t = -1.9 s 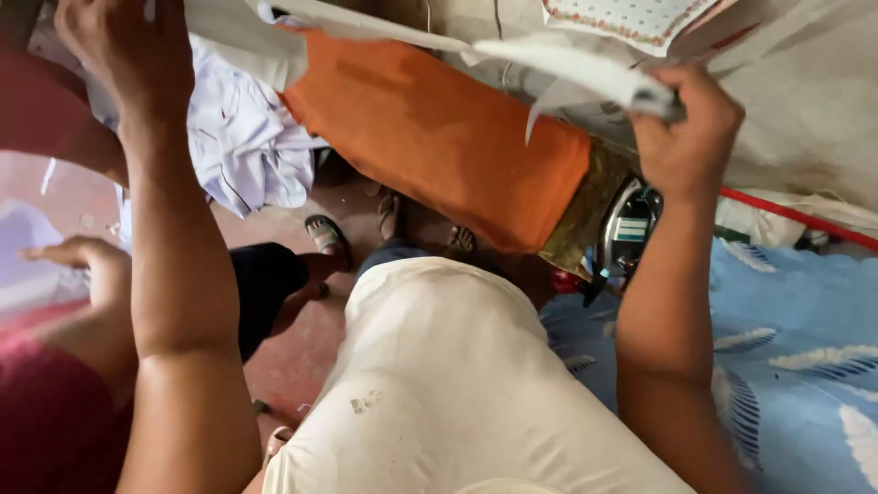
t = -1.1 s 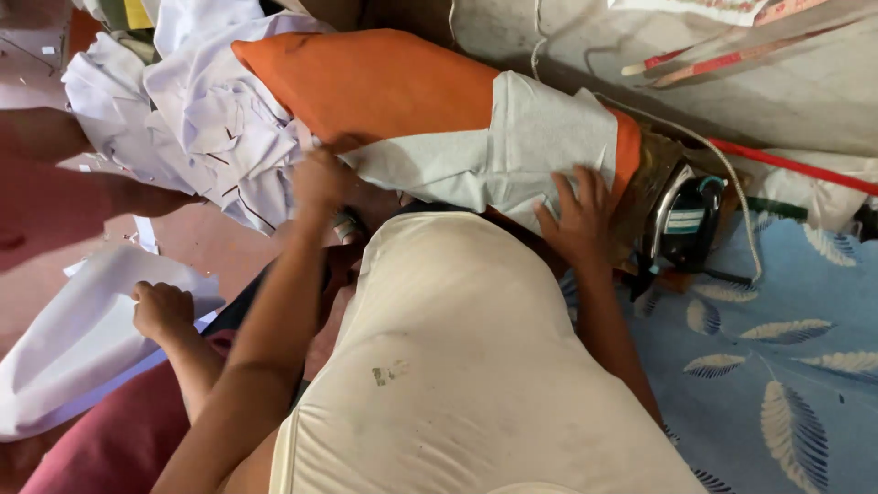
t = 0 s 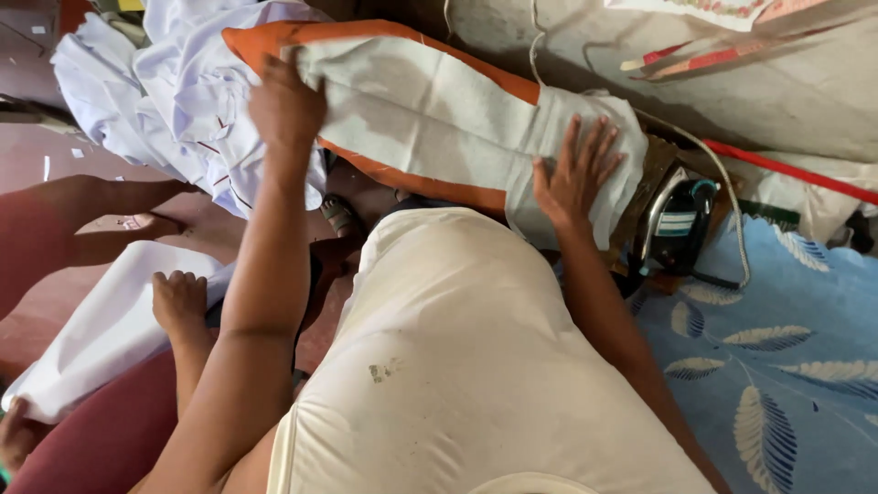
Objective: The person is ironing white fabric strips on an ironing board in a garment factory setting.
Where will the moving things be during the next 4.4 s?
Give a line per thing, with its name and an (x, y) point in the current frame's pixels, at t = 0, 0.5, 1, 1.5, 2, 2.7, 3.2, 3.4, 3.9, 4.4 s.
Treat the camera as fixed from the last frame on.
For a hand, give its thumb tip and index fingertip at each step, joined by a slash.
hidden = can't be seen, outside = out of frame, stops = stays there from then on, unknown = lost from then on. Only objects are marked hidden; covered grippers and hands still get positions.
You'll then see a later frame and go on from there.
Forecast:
narrow white fabric strip: hidden hidden (416, 135) (440, 114) (442, 115) (439, 93) (425, 97) (424, 96) (419, 95) (415, 94)
left hand: (322, 73)/(295, 49) (368, 144)/(355, 101) (416, 91)/(468, 75) (368, 108)/(357, 97) (358, 91)/(356, 92) (343, 64)/(340, 76) (325, 70)/(321, 56) (322, 70)/(320, 57) (309, 65)/(305, 49) (357, 123)/(357, 95)
right hand: (537, 153)/(579, 116) (525, 190)/(557, 152) (422, 183)/(403, 134) (520, 140)/(525, 151) (515, 135)/(521, 142) (529, 127)/(525, 127) (516, 120)/(523, 112) (512, 121)/(524, 115) (512, 117)/(526, 114) (613, 183)/(621, 181)

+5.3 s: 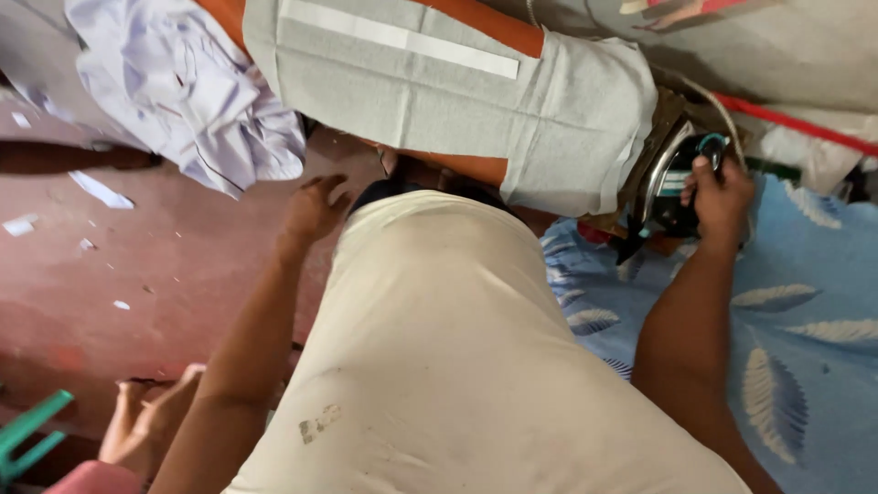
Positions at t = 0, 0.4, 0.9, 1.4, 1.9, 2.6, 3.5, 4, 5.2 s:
black and teal clothes iron: (678, 182) (712, 181) (510, 74) (464, 73) (465, 73) (457, 71) (463, 69) (482, 74) (374, 59)
left hand: (350, 194)/(345, 175) (304, 266)/(300, 264) (328, 223)/(325, 216) (333, 294)/(331, 291) (345, 265)/(343, 261) (302, 219)/(306, 215) (335, 247)/(335, 243) (344, 268)/(342, 265) (327, 259)/(331, 254)
right hand: (701, 157)/(697, 165) (717, 143)/(737, 165) (495, 55)/(506, 24) (450, 64)/(455, 19) (447, 64)/(472, 26) (456, 67)/(464, 23) (468, 65)/(478, 15) (486, 46)/(493, 28) (369, 42)/(395, 25)

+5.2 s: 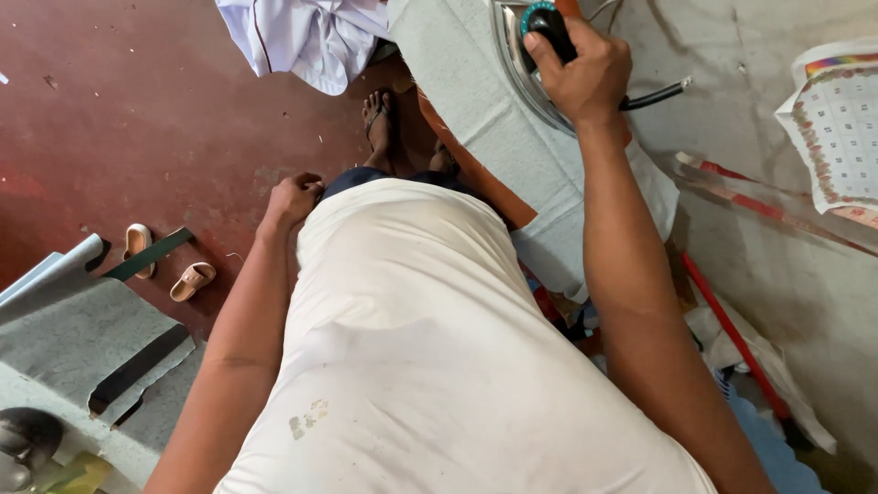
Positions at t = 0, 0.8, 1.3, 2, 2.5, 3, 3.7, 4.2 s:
black and teal clothes iron: (538, 62) outside outside outside outside outside outside outside
left hand: (317, 185)/(321, 181) (315, 185)/(317, 183) (325, 172)/(322, 171) (319, 181)/(317, 181) (314, 203)/(313, 204) (313, 204)/(315, 204) (326, 192)/(325, 191) (313, 183)/(310, 183)
right hand: (529, 38)/(555, 40) outside outside outside outside outside outside outside

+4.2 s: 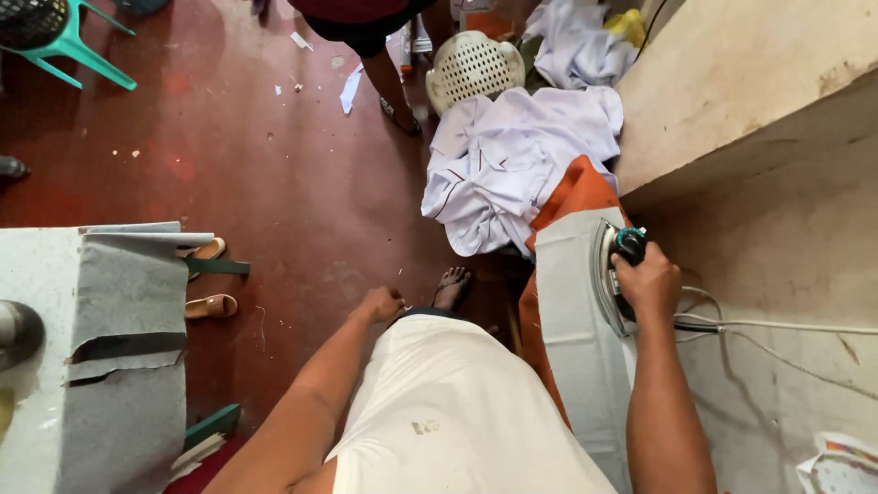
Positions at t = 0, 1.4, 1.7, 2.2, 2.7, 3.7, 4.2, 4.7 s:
black and teal clothes iron: (617, 274) (628, 337) (667, 429) (639, 421) (630, 390) (619, 309) (609, 256) (610, 250)
left hand: (407, 301)/(401, 299) (558, 270)/(572, 238) (589, 302)/(612, 262) (585, 297)/(603, 260) (589, 294)/(605, 260) (521, 286)/(531, 248) (411, 289)/(395, 269) (407, 305)/(394, 306)
right hand: (615, 256)/(639, 259) (626, 323)/(647, 349) (684, 419)/(689, 449) (630, 416)/(657, 410) (623, 382)/(645, 380) (613, 301)/(635, 306) (604, 242)/(624, 243) (607, 229)/(628, 235)

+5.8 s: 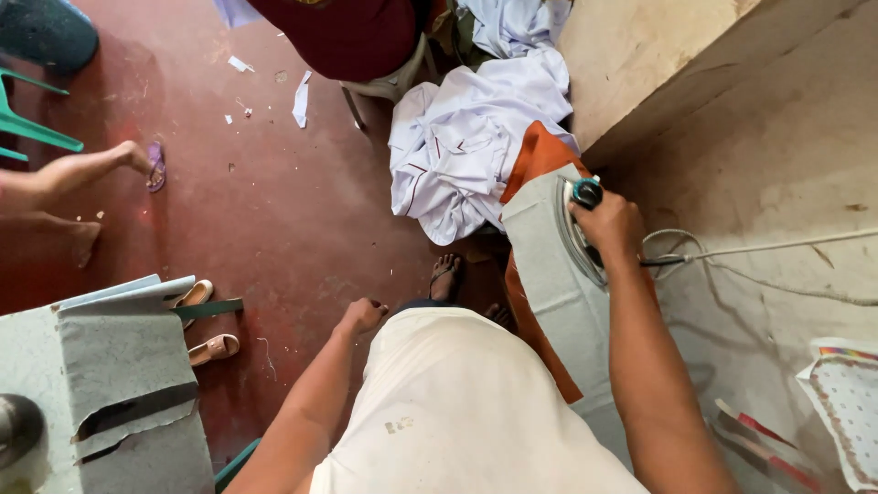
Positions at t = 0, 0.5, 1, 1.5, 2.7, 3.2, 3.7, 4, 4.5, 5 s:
black and teal clothes iron: (583, 226) (598, 256) (644, 358) (639, 375) (599, 238) (589, 209) stops
left hand: (391, 306)/(381, 307) (492, 238)/(483, 206) (580, 256)/(589, 211) (586, 257)/(587, 210) (399, 293)/(388, 301) (404, 293)/(396, 300) (407, 288)/(399, 294) (405, 294)/(396, 301) (405, 295)/(396, 303) (394, 300)/(389, 309)
right hand: (572, 206)/(590, 206) (590, 237)/(609, 240) (637, 348)/(657, 352) (629, 373)/(648, 380) (587, 220)/(612, 214) (578, 188)/(608, 192) (577, 183)/(606, 186) stops

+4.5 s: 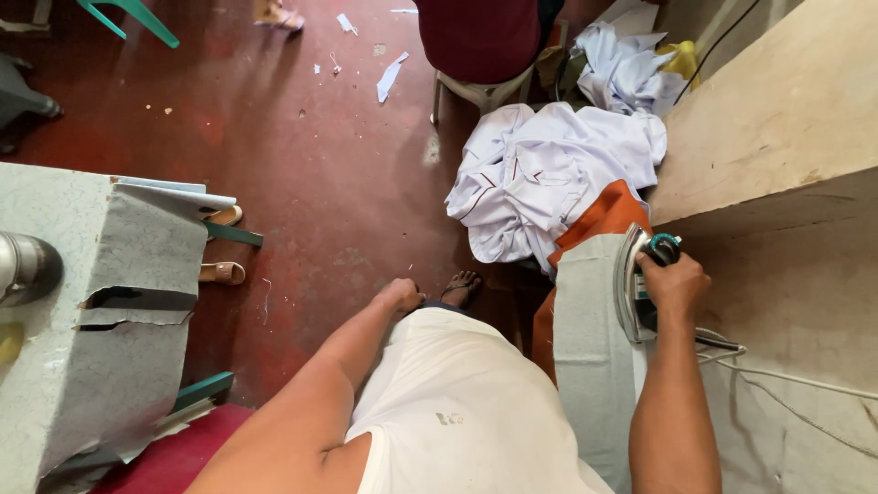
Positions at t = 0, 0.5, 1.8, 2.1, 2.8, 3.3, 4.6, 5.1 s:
black and teal clothes iron: (642, 281) (644, 284) (641, 340) (641, 299) (643, 293) (648, 405) (652, 413) (646, 373)
left hand: (428, 295)/(416, 299) (416, 296)/(407, 302) (453, 289)/(442, 289) (438, 285)/(430, 289) (521, 251)/(523, 228) (632, 320)/(650, 278) (529, 256)/(520, 218) (439, 291)/(421, 274)
right hand: (641, 257)/(664, 264) (639, 259)/(660, 266) (637, 324)/(656, 336) (638, 277)/(664, 286) (639, 268)/(666, 280) (647, 384)/(677, 394) (651, 394)/(677, 406) (644, 353)/(671, 362)

